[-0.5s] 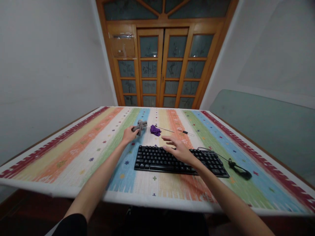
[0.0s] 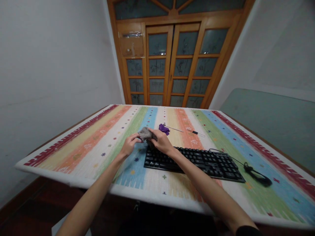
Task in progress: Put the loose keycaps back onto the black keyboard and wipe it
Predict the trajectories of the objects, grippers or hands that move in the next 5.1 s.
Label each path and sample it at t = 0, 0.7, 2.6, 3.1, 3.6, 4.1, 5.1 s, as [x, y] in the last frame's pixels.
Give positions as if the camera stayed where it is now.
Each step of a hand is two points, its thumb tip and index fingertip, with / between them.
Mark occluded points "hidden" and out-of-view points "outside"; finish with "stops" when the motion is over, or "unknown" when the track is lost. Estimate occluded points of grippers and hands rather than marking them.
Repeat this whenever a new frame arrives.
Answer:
gray cleaning cloth: [145, 134] [148, 160] [163, 163] [165, 146] [170, 162] [173, 146] [182, 147]
left hand: [140, 139]/[142, 141] [151, 171]/[147, 136] [151, 169]/[148, 139] [151, 169]/[149, 140] [151, 169]/[149, 142] [150, 168]/[149, 142] [177, 168]/[174, 148]
right hand: [150, 139]/[146, 130] [162, 171]/[156, 173] [179, 174]/[168, 176] [174, 153]/[163, 148] [185, 174]/[173, 175] [184, 154]/[171, 149] [192, 160]/[179, 152]

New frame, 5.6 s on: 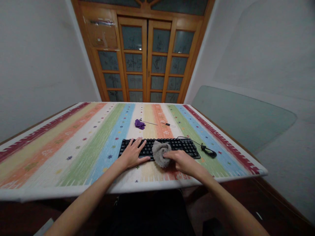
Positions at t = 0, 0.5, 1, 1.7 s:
gray cleaning cloth: [161, 153] [164, 139] [171, 145] [175, 147]
right hand: [176, 161]/[161, 158] [173, 153]/[162, 148] [183, 147]/[171, 147] [185, 162]/[173, 155]

